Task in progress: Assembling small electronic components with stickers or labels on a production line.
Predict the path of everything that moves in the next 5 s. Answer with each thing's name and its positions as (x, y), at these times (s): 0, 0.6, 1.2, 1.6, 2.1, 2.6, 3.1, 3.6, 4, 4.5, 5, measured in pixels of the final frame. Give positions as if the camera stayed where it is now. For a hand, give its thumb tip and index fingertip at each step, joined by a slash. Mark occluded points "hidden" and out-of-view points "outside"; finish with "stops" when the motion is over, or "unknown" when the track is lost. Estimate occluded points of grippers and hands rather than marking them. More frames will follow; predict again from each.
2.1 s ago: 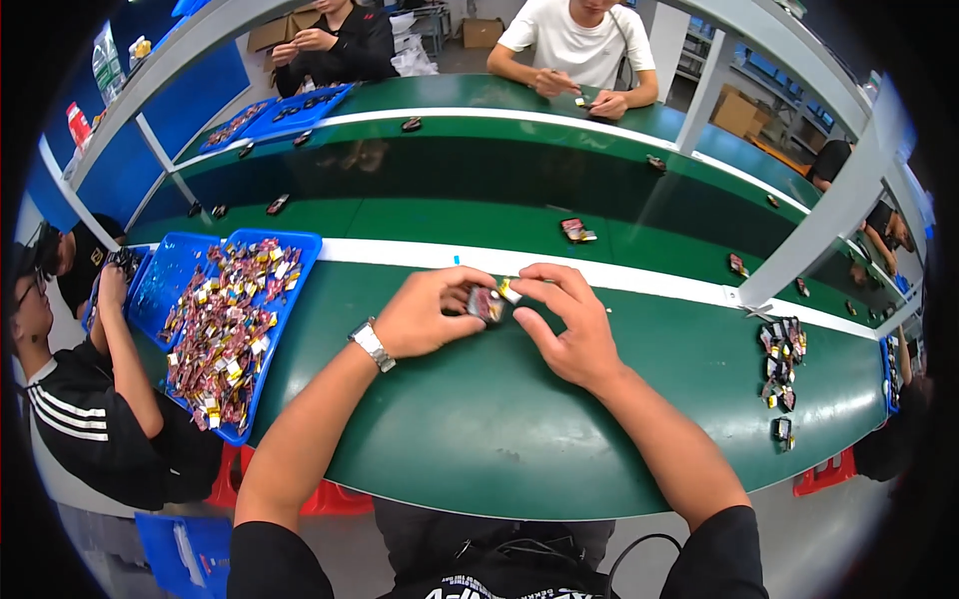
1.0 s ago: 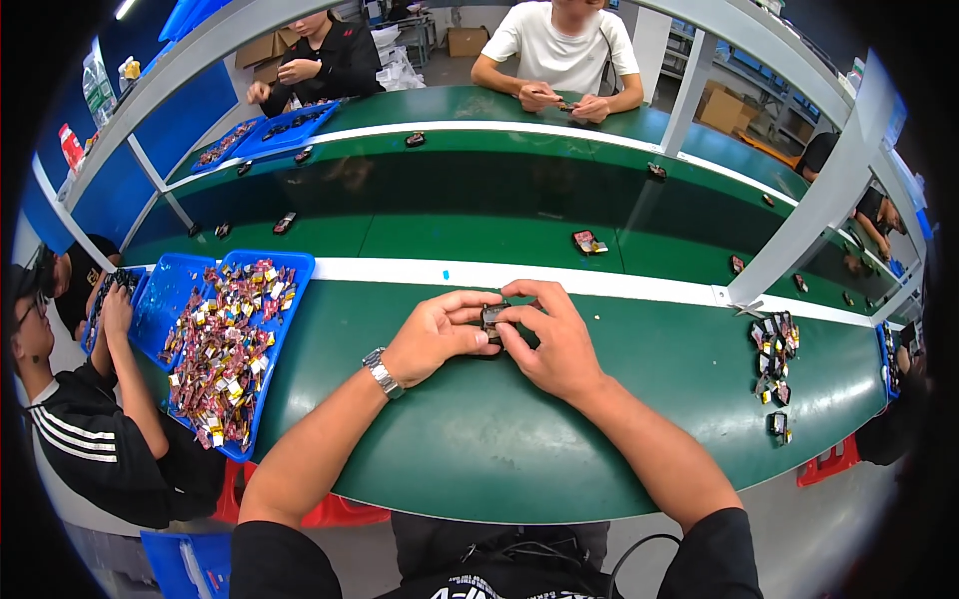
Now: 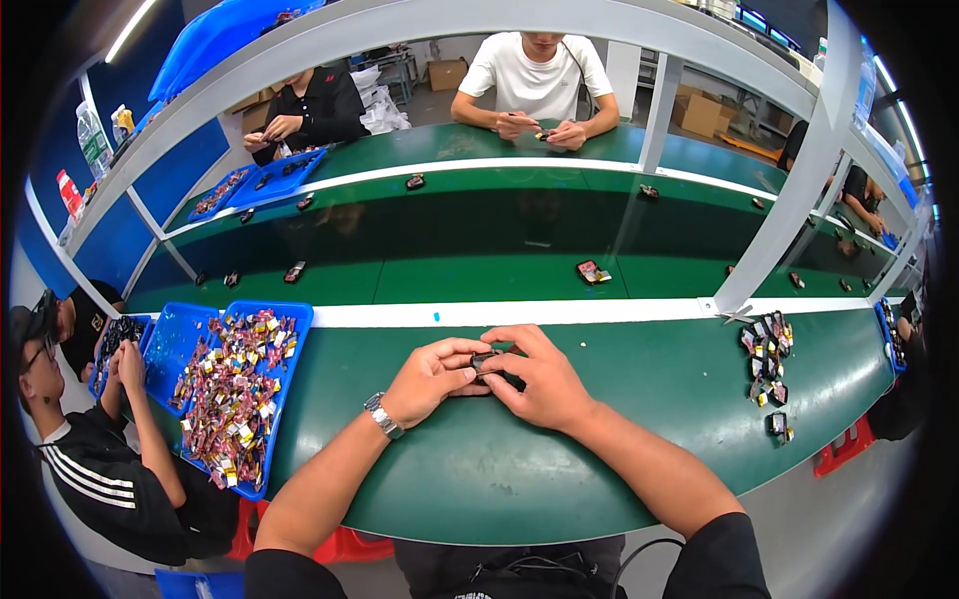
small black electronic module with circuit board and battery: (487, 364) (491, 358) (481, 357) (488, 358) (481, 353) (475, 355) (475, 358) (471, 361) (476, 367) (483, 360) (525, 304)
left hand: (472, 370)/(488, 349) (473, 363)/(484, 346) (464, 356)/(476, 338) (466, 361)/(477, 342) (469, 356)/(477, 337) (468, 359)/(481, 340) (470, 358)/(478, 340) (470, 354)/(476, 341) (476, 356)/(481, 345) (477, 359)/(479, 340) (438, 324)/(432, 306)
right hand: (493, 380)/(489, 373) (491, 375)/(490, 364) (483, 380)/(472, 360) (486, 375)/(479, 359) (491, 361)/(487, 351) (493, 368)/(485, 354) (491, 364)/(484, 351) (484, 363)/(480, 354) (492, 355)/(491, 341) (493, 353)/(496, 339) (536, 292)/(540, 285)

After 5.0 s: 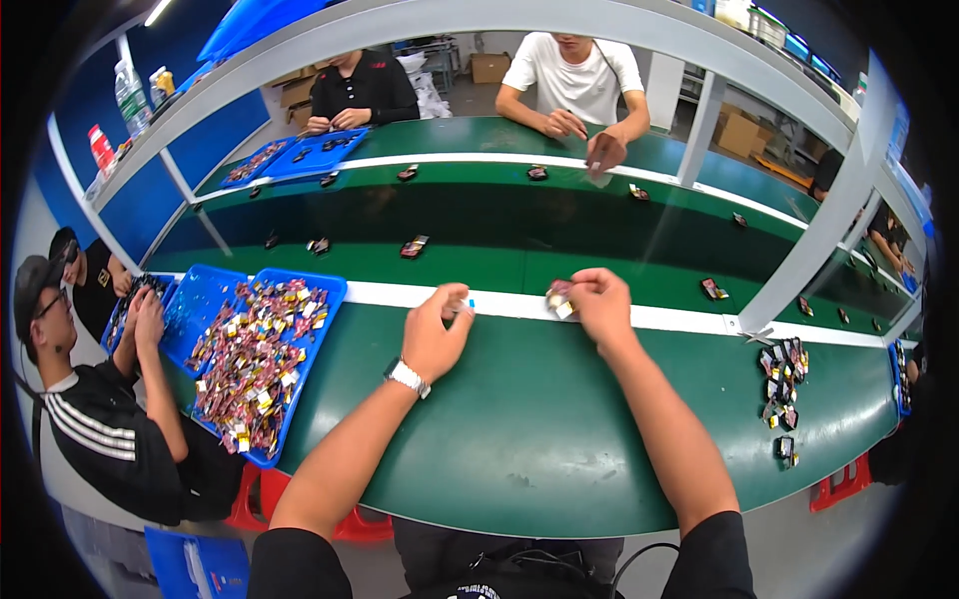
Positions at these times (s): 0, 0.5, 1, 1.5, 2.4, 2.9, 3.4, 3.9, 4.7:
small black electronic module with circuit board and battery: (560, 298) (581, 285) stops
small black electronic module with circuit board and battery: (414, 246) (403, 251) (504, 361) (515, 473) (485, 317) (494, 317) (438, 350) (485, 311) (545, 284)
left hand: (468, 311)/(464, 292) (427, 261)/(404, 250) (474, 347)/(473, 315) (493, 384)/(508, 347) (498, 330)/(519, 330) (500, 334)/(515, 325) (507, 338)/(526, 328) (499, 340)/(516, 330) (497, 348)/(511, 333)
right hand: (566, 290)/(571, 283) (562, 327)/(564, 306) (511, 332)/(514, 314) (521, 371)/(511, 349) (520, 348)/(519, 335) (517, 353)/(517, 343) (519, 353)/(515, 342) (519, 353)/(513, 341) (511, 364)/(512, 358)

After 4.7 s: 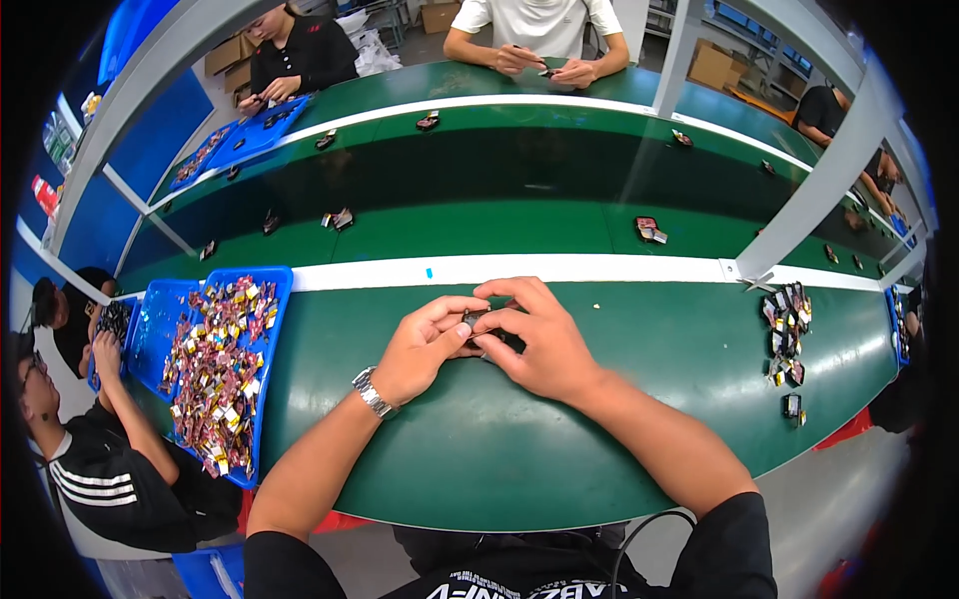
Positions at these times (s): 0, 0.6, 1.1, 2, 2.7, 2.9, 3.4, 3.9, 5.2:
right hand: (486, 341)/(486, 336) (479, 344)/(474, 331) (488, 342)/(479, 329) (487, 340)/(478, 328) (490, 341)/(483, 329) (489, 341)/(484, 331) (490, 342)/(478, 329) (489, 340)/(479, 329) (495, 330)/(487, 310)

